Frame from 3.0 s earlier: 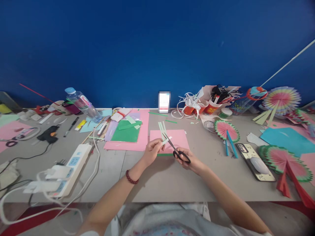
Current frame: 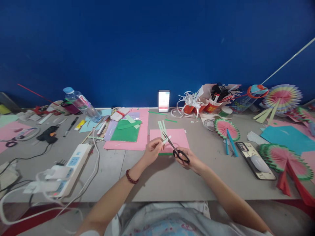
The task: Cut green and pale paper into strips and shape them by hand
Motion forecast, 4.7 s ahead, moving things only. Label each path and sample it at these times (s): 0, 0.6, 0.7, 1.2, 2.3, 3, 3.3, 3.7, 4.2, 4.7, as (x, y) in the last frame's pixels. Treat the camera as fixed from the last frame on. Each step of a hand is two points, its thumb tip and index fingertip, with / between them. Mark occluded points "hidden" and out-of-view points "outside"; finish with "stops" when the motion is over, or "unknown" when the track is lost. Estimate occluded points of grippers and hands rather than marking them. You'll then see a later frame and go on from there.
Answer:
black-handled scissors: (175, 150) (175, 150) (175, 150) (176, 150) (183, 143) (195, 129) (197, 129) (195, 130) stops
short green paper strip: (165, 140) (165, 140) (165, 140) (165, 141) (171, 146) (165, 139) (166, 139) (166, 139) (165, 139) (163, 138)
left hand: (163, 142)/(160, 150) (163, 141)/(160, 150) (163, 141)/(160, 150) (163, 141)/(162, 150) (168, 145)/(165, 155) (166, 141)/(164, 143) (164, 139)/(162, 144) (165, 140)/(162, 144) (165, 139)/(164, 142) (164, 140)/(164, 140)
right hand: (178, 153)/(176, 157) (178, 153)/(176, 156) (177, 153)/(177, 156) (178, 154)/(177, 156) (179, 149)/(183, 145) (198, 132)/(199, 130) (198, 132)/(197, 132) (185, 131)/(184, 130) (167, 135)/(167, 134) (168, 139)/(165, 139)

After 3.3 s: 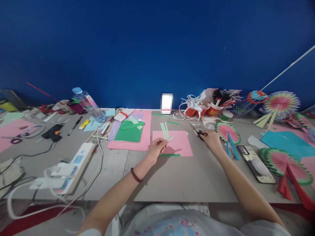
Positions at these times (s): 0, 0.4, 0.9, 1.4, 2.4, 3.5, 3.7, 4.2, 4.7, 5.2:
white tape backing strip: hidden hidden hidden hidden hidden (174, 134) (183, 123) hidden hidden hidden
right hand: (200, 134)/(199, 135) (187, 133)/(186, 132) (170, 136)/(170, 135) (171, 140)/(168, 140) (171, 142)/(168, 144) (178, 134)/(177, 135) (188, 123)/(186, 124) (197, 107)/(195, 110) (193, 111)/(188, 110) (170, 143)/(170, 145)

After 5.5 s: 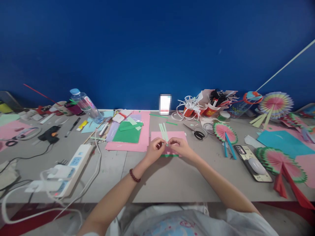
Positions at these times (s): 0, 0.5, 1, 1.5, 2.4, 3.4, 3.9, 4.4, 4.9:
short green paper strip: (167, 144) (167, 144) (168, 144) (168, 144) (168, 144) (175, 138) (176, 138) (177, 133) (165, 145)
white tape backing strip: hidden hidden hidden hidden hidden (189, 104) (181, 101) hidden hidden
left hand: (165, 144)/(166, 146) (165, 145)/(166, 147) (166, 144)/(167, 144) (167, 145)/(169, 145) (165, 144)/(166, 146) (189, 105)/(190, 109) (193, 104)/(192, 106) (180, 115)/(178, 117) (163, 143)/(160, 148)
right hand: (170, 145)/(169, 147) (171, 147)/(170, 148) (172, 146)/(171, 146) (171, 145)/(170, 146) (171, 145)/(171, 146) (177, 140)/(176, 137) (177, 140)/(177, 138) (179, 137)/(179, 135) (169, 148)/(166, 149)

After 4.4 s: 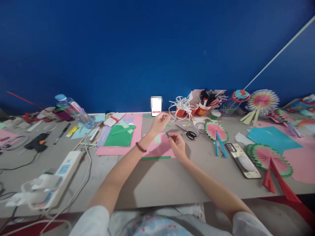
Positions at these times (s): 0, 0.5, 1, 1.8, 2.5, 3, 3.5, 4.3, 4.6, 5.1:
short green paper strip: (168, 135) (156, 148) (155, 147) (157, 148) (165, 147) (176, 156) stops
left hand: (170, 117)/(169, 118) (154, 146)/(151, 151) (150, 146)/(149, 148) (153, 149)/(154, 151) (155, 154)/(158, 151) (167, 168)/(171, 165) stops
right hand: (170, 139)/(170, 137) (160, 150)/(157, 151) (158, 151)/(155, 146) (159, 148)/(160, 150) (167, 145)/(168, 149) (175, 153)/(177, 156) stops

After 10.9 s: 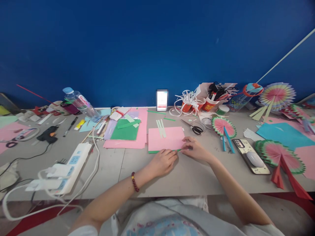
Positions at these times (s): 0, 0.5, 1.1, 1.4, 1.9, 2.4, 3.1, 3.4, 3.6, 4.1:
left hand: (173, 162)/(179, 158) (173, 162)/(178, 158) (173, 162)/(178, 158) (173, 162)/(178, 158) (173, 162)/(179, 158) (172, 162)/(179, 158) (172, 162)/(178, 158) (172, 162)/(179, 158) (172, 162)/(179, 158) (183, 165)/(182, 151)
right hand: (182, 150)/(182, 150) (185, 148)/(186, 150) stops

